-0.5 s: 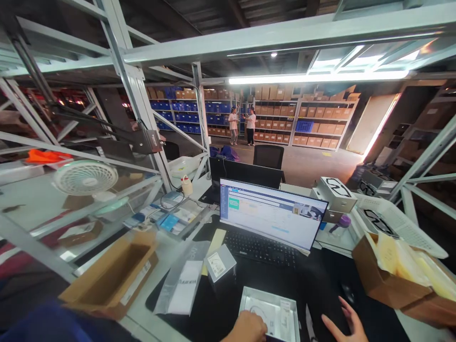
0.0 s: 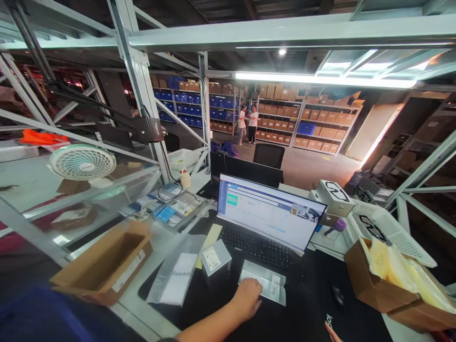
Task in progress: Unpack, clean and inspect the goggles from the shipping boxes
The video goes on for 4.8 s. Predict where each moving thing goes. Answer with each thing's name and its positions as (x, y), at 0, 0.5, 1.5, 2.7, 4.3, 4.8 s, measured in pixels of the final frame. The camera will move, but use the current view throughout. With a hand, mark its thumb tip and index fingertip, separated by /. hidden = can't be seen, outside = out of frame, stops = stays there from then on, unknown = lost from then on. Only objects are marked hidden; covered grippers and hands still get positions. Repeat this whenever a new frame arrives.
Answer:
open silver box tray: (263, 282) (281, 291) stops
black goggles case: (288, 304) (254, 304) (265, 316) (267, 298) hidden hidden
left hand: (260, 307)/(261, 296) (260, 320)/(252, 283) (262, 308)/(256, 279) (271, 314)/(251, 274) unknown

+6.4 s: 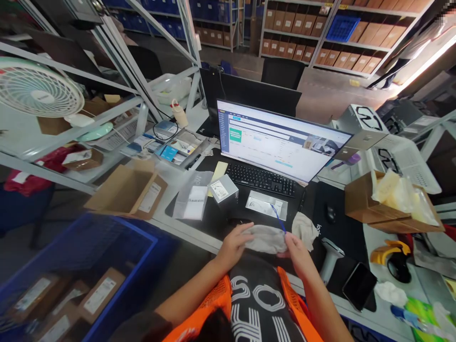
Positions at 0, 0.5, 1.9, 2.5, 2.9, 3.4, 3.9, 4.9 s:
grey cloth pouch: (266, 239) (276, 241) (271, 248) (273, 236) (251, 228) (253, 236) (258, 231) (258, 231)
black goggles: hidden hidden hidden hidden (298, 233) (279, 231) (271, 235) (251, 208)
clear plastic sleeve: hidden hidden hidden hidden (298, 234) (278, 230) (277, 232) (294, 256)
left hand: (244, 241)/(255, 238) (260, 256)/(264, 226) (259, 257)/(265, 244) (251, 232)/(251, 234) (232, 225)/(235, 215) (246, 244)/(247, 232) (264, 247)/(268, 233) (242, 215)/(239, 212)
right hand: (281, 234)/(276, 235) (275, 251)/(275, 243) (270, 256)/(263, 248) (286, 242)/(285, 236) (316, 233)/(314, 233) (300, 227)/(296, 226) (284, 227)/(280, 230) (286, 235)/(292, 241)

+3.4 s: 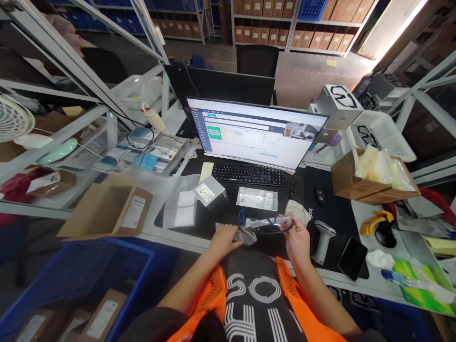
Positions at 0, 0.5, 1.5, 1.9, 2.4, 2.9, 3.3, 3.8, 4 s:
grey cloth pouch: (242, 235) (227, 226) stops
black goggles: (269, 224) (262, 230) (236, 208) (242, 208) (247, 214) (244, 208) (264, 217) (265, 238) (265, 239)
clear plastic sleeve: (266, 224) (265, 227) (285, 247) (264, 218) (265, 224) (260, 224) (263, 222) (267, 220) (267, 220)
left hand: (241, 242)/(240, 230) (256, 243)/(258, 229) (226, 217)/(225, 214) (230, 221)/(231, 218) (241, 219)/(239, 221) (232, 210)/(233, 214) (247, 242)/(243, 211) (251, 249)/(260, 226) (251, 247)/(259, 228)
right hand: (289, 217)/(285, 216) (272, 221)/(270, 223) (277, 227)/(283, 231) (268, 215)/(268, 219) (273, 235)/(268, 227) (264, 230)/(260, 230) (294, 224)/(284, 224) (294, 237)/(285, 240) (294, 237)/(284, 238)

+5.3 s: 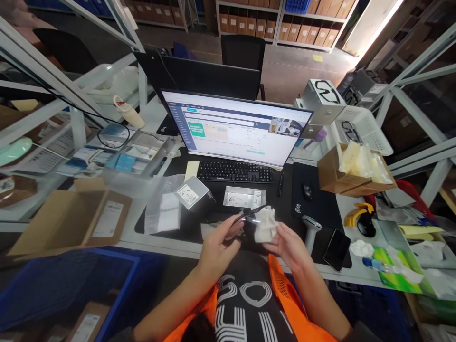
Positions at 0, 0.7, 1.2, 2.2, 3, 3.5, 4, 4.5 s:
black goggles: (249, 226) (239, 224) (240, 224) (241, 217) stops
white cleaning cloth: (266, 225) (252, 234) (242, 239) (248, 223) (250, 223) (244, 230) (240, 228) (246, 230)
right hand: (278, 224)/(276, 226) (258, 253)/(262, 261) (238, 250)/(255, 252) (248, 216)/(265, 232) (249, 214)/(269, 227) (241, 223)/(262, 236) (236, 229)/(256, 244) (241, 231)/(261, 246)

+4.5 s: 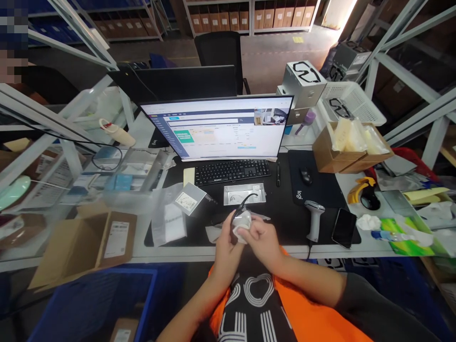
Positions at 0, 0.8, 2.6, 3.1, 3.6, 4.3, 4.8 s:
black goggles: (237, 217) (247, 224) (245, 233) (243, 235) (246, 235) (245, 241) (241, 242)
white cleaning cloth: (242, 225) (301, 204) (262, 227) (260, 238) (251, 234) (255, 248) (253, 248)
left hand: (244, 232)/(235, 212) (230, 240)/(245, 215) (234, 240)/(244, 232) (235, 241)/(244, 230) (247, 236)/(247, 235) (247, 242)/(249, 236) (245, 242)/(247, 239)
right hand: (238, 227)/(260, 238) (301, 208)/(319, 223) (261, 237)/(258, 226) (262, 239)/(271, 236) (247, 236)/(255, 236) (251, 247)/(263, 241) (247, 246)/(258, 242)

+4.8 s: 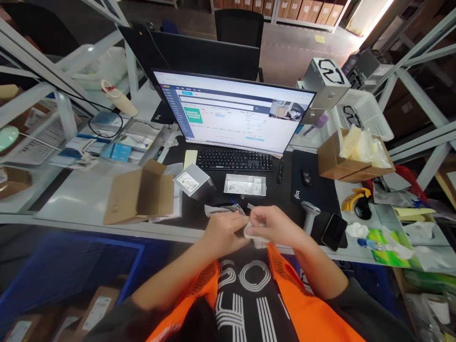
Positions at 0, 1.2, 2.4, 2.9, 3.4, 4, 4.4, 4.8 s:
black goggles: (243, 228) (248, 201) (250, 205) (253, 200) (252, 206) (242, 203) (240, 206) (248, 207)
white cleaning cloth: (255, 235) (250, 215) (259, 210) (255, 210) (271, 201) (263, 216) (247, 216) (252, 219)
left hand: (247, 229)/(249, 226) (249, 222)/(244, 198) (248, 222)/(251, 196) (248, 218)/(249, 195) (240, 225)/(248, 200) (237, 225)/(238, 199) (235, 224)/(240, 198) (241, 224)/(249, 200)
right hand: (249, 233)/(260, 230) (250, 213)/(271, 224) (259, 203)/(278, 216) (252, 212)/(270, 229) (282, 194)/(292, 209) (273, 218)/(282, 232) (251, 221)/(269, 234) (251, 210)/(271, 224)

